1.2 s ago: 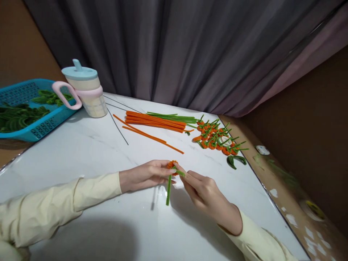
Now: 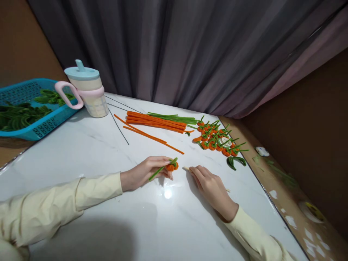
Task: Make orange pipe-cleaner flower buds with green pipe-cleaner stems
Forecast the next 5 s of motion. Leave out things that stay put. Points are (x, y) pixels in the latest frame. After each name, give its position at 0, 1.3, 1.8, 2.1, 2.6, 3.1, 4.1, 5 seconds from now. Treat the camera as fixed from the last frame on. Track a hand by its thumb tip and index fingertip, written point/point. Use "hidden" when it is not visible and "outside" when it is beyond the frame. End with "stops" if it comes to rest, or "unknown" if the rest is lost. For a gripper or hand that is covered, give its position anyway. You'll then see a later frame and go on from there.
orange pipe-cleaner bud with green stem: (171, 167) (176, 175) (176, 168) (177, 168) (175, 173) (176, 170) (178, 177) (180, 178)
wooden stick: (206, 179) (204, 159) stops
left hand: (173, 161)/(176, 167) (176, 170)/(173, 171) (184, 176)/(172, 173) (177, 164)/(174, 169) (181, 169)/(171, 164) (177, 169)/(172, 166) (174, 178)/(179, 175) (175, 174)/(172, 181)
right hand: (193, 172)/(190, 172) (185, 179)/(180, 174) (182, 178)/(179, 169) (184, 175)/(181, 166) (185, 182)/(182, 177) (193, 174)/(181, 176) (184, 196)/(180, 186) (184, 197)/(181, 186)

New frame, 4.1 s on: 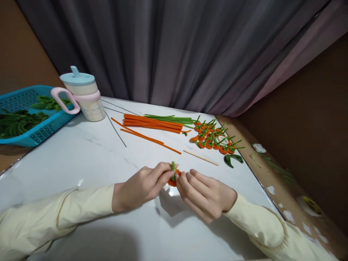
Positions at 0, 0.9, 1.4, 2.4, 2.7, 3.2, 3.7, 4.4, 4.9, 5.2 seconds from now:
orange pipe-cleaner bud with green stem: (174, 176) (176, 177) (174, 176) (174, 182) (181, 168) (181, 170) (177, 179) (178, 180) (178, 175) (175, 173)
left hand: (169, 178)/(174, 174) (171, 174)/(169, 181) (167, 173)/(170, 174) (165, 182)/(165, 192) (174, 167)/(172, 175) (181, 169)/(178, 166) (180, 175)/(175, 177) (180, 181)/(182, 177) (179, 173)/(181, 169) (174, 171)/(178, 169)
right hand: (179, 194)/(176, 185) (179, 195)/(177, 185) (183, 192)/(173, 185) (184, 184)/(180, 189) (192, 170)/(187, 178) (194, 173)/(189, 180) (191, 177)/(186, 182) (189, 181)/(182, 183) (185, 176)/(186, 172) (181, 176)/(182, 175)

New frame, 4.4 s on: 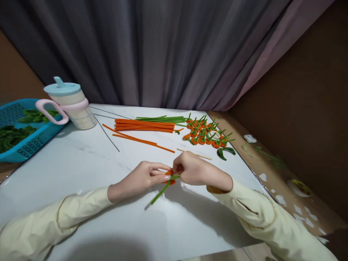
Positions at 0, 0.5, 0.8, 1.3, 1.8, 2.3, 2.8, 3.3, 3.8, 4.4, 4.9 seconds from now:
orange pipe-cleaner bud with green stem: (170, 178) (169, 172) (167, 171) (167, 169) (166, 171) (166, 172) (167, 175) stops
left hand: (171, 178)/(174, 174) (169, 170)/(172, 166) (166, 169)/(170, 167) (165, 169)/(169, 162) (166, 171)/(169, 166) (166, 172)/(168, 167) (168, 169)/(170, 168) (170, 175)/(171, 177) (170, 175)/(169, 178) (169, 175)/(167, 177) (169, 172)/(167, 172)
right hand: (180, 178)/(175, 180) (175, 173)/(177, 169) (173, 174)/(174, 172) (176, 169)/(174, 170) (174, 170)/(172, 172) (174, 169)/(171, 172) (175, 171)/(172, 175) (177, 177)/(169, 178) (173, 173)/(170, 178) (172, 173)/(169, 176) (172, 171)/(169, 174)

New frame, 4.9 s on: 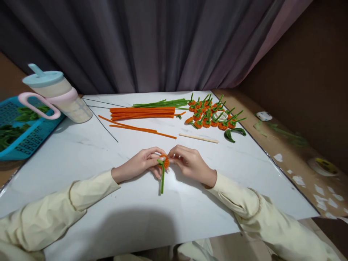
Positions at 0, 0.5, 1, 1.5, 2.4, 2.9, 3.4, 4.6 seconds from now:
orange pipe-cleaner bud with green stem: (164, 163) (157, 138) (157, 132) stops
left hand: (168, 159)/(167, 159) (159, 134)/(158, 134) (157, 127)/(156, 129) (159, 129)/(160, 132) (157, 126)/(159, 130) (161, 128)/(163, 132) (160, 131)/(163, 134) (159, 127)/(161, 130)
right hand: (173, 158)/(169, 161) (161, 136)/(161, 139) (158, 131)/(159, 133) (159, 128)/(162, 134) (162, 125)/(161, 133) (164, 127)/(164, 133) (162, 127)/(163, 133) (163, 130)/(162, 133)

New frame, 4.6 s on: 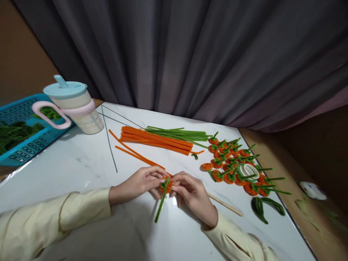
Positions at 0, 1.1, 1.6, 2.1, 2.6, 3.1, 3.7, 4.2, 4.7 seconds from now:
orange pipe-cleaner bud with green stem: (166, 186) (171, 188) (167, 189) (167, 194) (166, 197) (165, 199) (166, 204) (167, 206) (165, 207)
left hand: (168, 179)/(170, 179) (162, 191)/(167, 187) (162, 191)/(164, 189) (162, 197)/(160, 201) (160, 200)/(152, 208) (171, 189)/(170, 197) (174, 197)/(168, 203) (175, 204)/(167, 211) (173, 200)/(164, 210)
right hand: (171, 185)/(170, 184) (183, 186)/(177, 191) (177, 189)/(172, 192) (179, 191)/(173, 197) (177, 196)/(173, 201) (178, 197)/(172, 203) (178, 201)/(173, 208) (182, 205)/(174, 213) (171, 200)/(173, 206)

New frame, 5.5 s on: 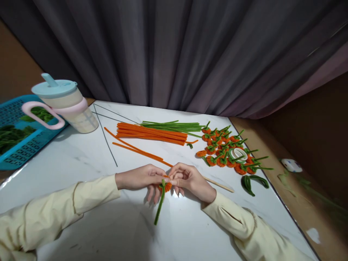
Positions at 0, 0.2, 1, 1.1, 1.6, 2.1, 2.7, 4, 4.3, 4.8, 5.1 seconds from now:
orange pipe-cleaner bud with green stem: (165, 186) (166, 186) (164, 172) (161, 165) (154, 155) (155, 157) (156, 158) (156, 156) (158, 157) (157, 161) (158, 160)
wooden stick: (211, 181) (211, 181) (210, 180) (206, 183) (170, 211) (178, 215) (178, 208) (177, 205) (177, 206) (174, 191) (182, 212)
left hand: (172, 180)/(168, 189) (171, 180)/(165, 188) (167, 164)/(162, 174) (165, 159)/(161, 168) (154, 155)/(157, 154) (155, 157)/(158, 153) (155, 156)/(160, 152) (157, 156)/(160, 155) (158, 157)/(160, 157) (161, 152)/(162, 164) (160, 157)/(161, 163)
right hand: (169, 181)/(171, 177) (171, 177)/(173, 177) (199, 175)/(194, 177) (195, 177)/(193, 179) (161, 171)/(155, 177) (160, 168)/(161, 166) (164, 165)/(166, 167) (162, 163)/(153, 173) (158, 167)/(157, 178) (161, 170)/(158, 183) (160, 170)/(156, 175)

